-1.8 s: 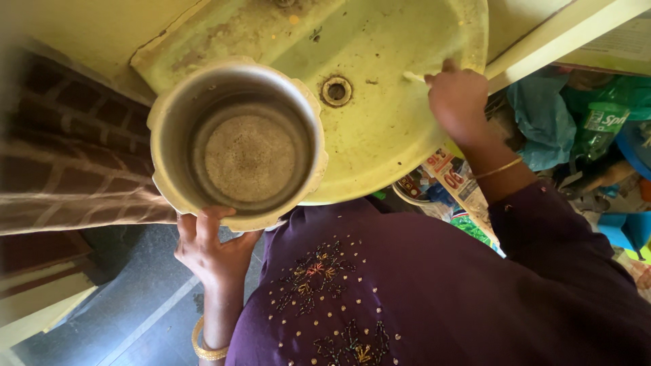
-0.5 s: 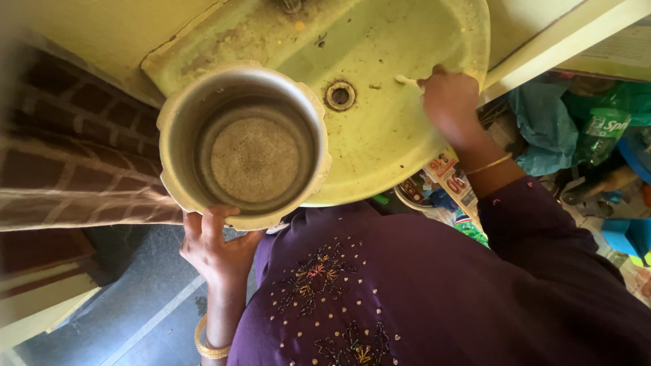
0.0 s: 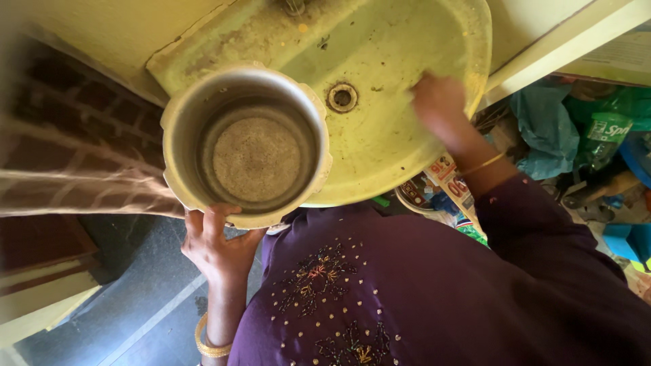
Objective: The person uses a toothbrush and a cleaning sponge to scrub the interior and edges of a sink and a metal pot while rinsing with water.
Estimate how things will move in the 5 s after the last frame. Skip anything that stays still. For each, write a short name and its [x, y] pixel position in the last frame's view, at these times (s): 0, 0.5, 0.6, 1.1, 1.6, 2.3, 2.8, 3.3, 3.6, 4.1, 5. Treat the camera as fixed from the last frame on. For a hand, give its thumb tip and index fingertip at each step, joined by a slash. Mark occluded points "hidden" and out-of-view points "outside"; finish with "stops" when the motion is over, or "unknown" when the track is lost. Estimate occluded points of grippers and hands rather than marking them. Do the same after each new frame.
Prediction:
yellow and white toothbrush: [413, 93] [388, 114] [376, 124] [386, 97] [372, 91] [370, 94] [365, 95] [364, 96] [346, 107] [345, 91] [344, 110]
right hand: [409, 104]/[403, 98] [396, 120]/[385, 115] [395, 129]/[384, 123] [392, 110]/[384, 99] [383, 104]/[378, 93] [385, 111]/[375, 92] [374, 112]/[369, 95] [378, 114]/[371, 96] [356, 119]/[344, 100] [359, 107]/[348, 87] [360, 123]/[346, 105]

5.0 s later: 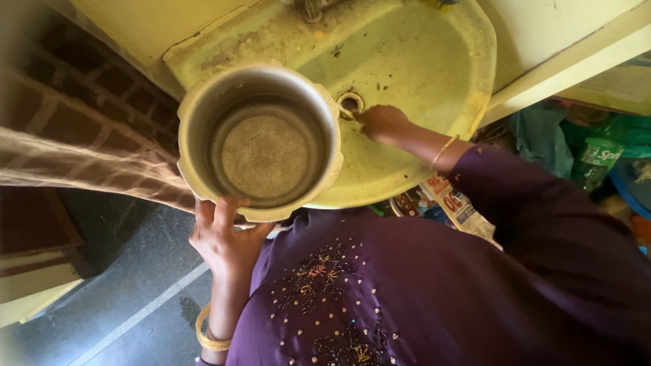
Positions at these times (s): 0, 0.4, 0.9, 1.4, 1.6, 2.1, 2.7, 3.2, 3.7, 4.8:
yellow and white toothbrush: [352, 116] [363, 122] [362, 121] [358, 115] [356, 114] [380, 93] [374, 66] [294, 143] [381, 88] [376, 98]
right hand: [367, 130]/[353, 112] [383, 137]/[366, 122] [388, 130]/[366, 120] [378, 121]/[359, 113] [385, 122]/[358, 113] [407, 94]/[383, 90] [390, 82]/[381, 63] [313, 142]/[312, 143] [391, 92]/[388, 87] [400, 102]/[382, 97]

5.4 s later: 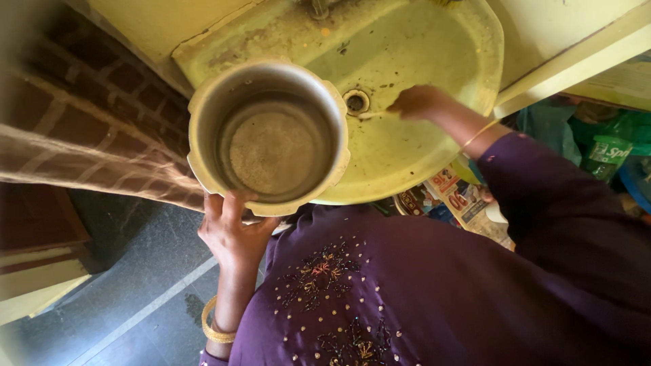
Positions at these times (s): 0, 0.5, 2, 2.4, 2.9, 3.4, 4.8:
metal pressure cooker pot: [269, 137] [269, 138] [267, 142] [266, 141] [267, 152] [271, 141] [305, 100]
yellow and white toothbrush: [382, 114] [366, 97] [391, 93] [401, 93] [401, 107] [410, 109] [418, 112]
left hand: [274, 205]/[249, 193] [275, 203]/[247, 192] [276, 203]/[246, 193] [274, 203]/[245, 196] [276, 213]/[242, 205] [274, 194]/[237, 185] [308, 145]/[274, 129]
right hand: [405, 113]/[387, 108] [388, 93]/[369, 93] [405, 105]/[398, 93] [410, 104]/[415, 100] [416, 116]/[412, 113] [421, 119]/[417, 112] [427, 122]/[424, 112]

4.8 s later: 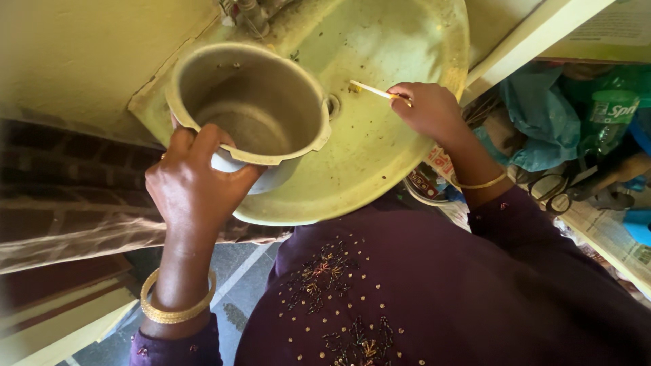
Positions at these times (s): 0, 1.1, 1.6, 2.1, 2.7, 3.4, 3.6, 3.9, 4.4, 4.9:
metal pressure cooker pot: [249, 114] [167, 180] [184, 167] [206, 147] [218, 140] [222, 146] [220, 145] [223, 149] [218, 166] [177, 195]
yellow and white toothbrush: [384, 95] [377, 90] [373, 85] [361, 93] [359, 103] [354, 106] [359, 106] [350, 101] [325, 56] [275, 56]
left hand: [265, 155]/[225, 149] [192, 234]/[157, 242] [202, 226]/[166, 233] [208, 203]/[185, 210] [219, 197]/[194, 198] [237, 197]/[205, 204] [235, 198]/[206, 205] [249, 206]/[215, 211] [250, 217]/[223, 224] [219, 236]/[187, 250]
right hand: [394, 103]/[391, 93] [391, 103]/[388, 90] [385, 98]/[384, 83] [375, 103]/[372, 92] [374, 115]/[371, 105] [371, 115]/[364, 104] [372, 107]/[362, 97] [368, 102]/[358, 96] [345, 63]/[335, 51] [297, 61]/[286, 50]

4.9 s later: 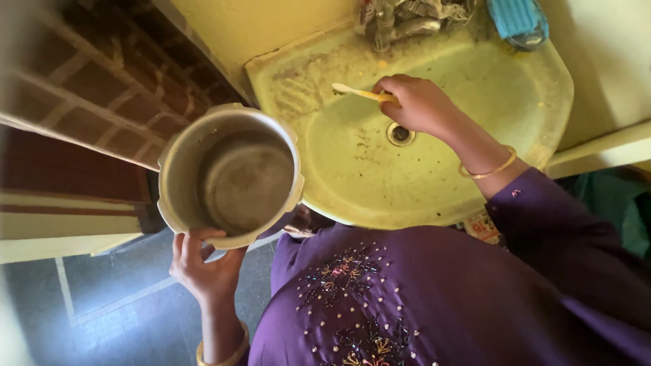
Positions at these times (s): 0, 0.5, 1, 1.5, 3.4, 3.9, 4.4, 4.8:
metal pressure cooker pot: [232, 178] [219, 141] [232, 117] [242, 106] [218, 119] [221, 119] [226, 116] [232, 123]
yellow and white toothbrush: [366, 95] [329, 85] [329, 87] [331, 91] hidden hidden hidden [276, 161]
dirty whitish rag: [419, 14] [419, 14] [419, 14] [419, 14] hidden hidden hidden [284, 236]
left hand: [249, 228]/[218, 230] [242, 183]/[198, 185] [250, 154]/[204, 145] [261, 135]/[208, 122] [232, 160]/[195, 157] [237, 161]/[198, 160] [232, 160]/[201, 152] [217, 165]/[198, 155]
right hand: [384, 107]/[378, 93] [341, 100]/[332, 79] [341, 101]/[329, 80] [341, 105]/[329, 85] unknown

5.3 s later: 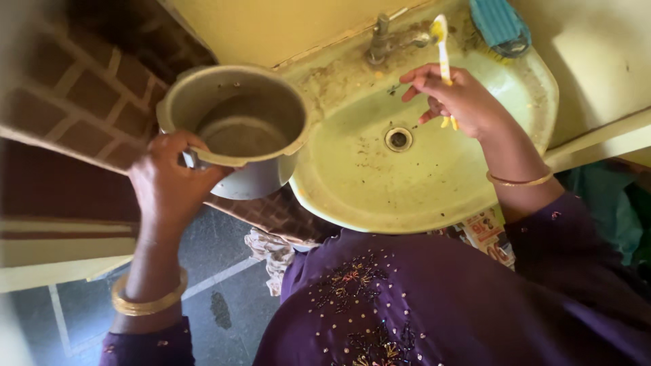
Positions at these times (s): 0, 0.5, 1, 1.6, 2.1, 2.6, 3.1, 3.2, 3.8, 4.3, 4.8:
metal pressure cooker pot: [236, 127] [271, 108] [284, 64] [379, 16] [378, 9] [319, 64] [346, 109] [346, 109] [425, 118] [433, 116] [447, 114]
yellow and white toothbrush: [446, 71] [445, 83] [477, 92] [503, 124] [510, 127] [503, 121] [462, 126] [470, 118] [504, 90] [499, 91] [410, 94]
left hand: [238, 159]/[201, 145] [272, 125]/[233, 98] [267, 104]/[231, 83] [355, 29]/outside [350, 24]/outside [284, 115]/[250, 97] [300, 157]/[284, 144] [301, 160]/[286, 148] [393, 161]/[383, 141] [408, 162]/[394, 139] [406, 152]/[395, 129]
right hand: [416, 81]/[404, 81] [421, 96]/[412, 98] [454, 102]/[444, 102] [484, 136]/[477, 131] [491, 138]/[483, 132] [482, 128]/[473, 124] [457, 139]/[455, 129] [461, 132]/[463, 121] [473, 117]/[482, 97] [474, 114]/[481, 96] [413, 106]/[407, 97]

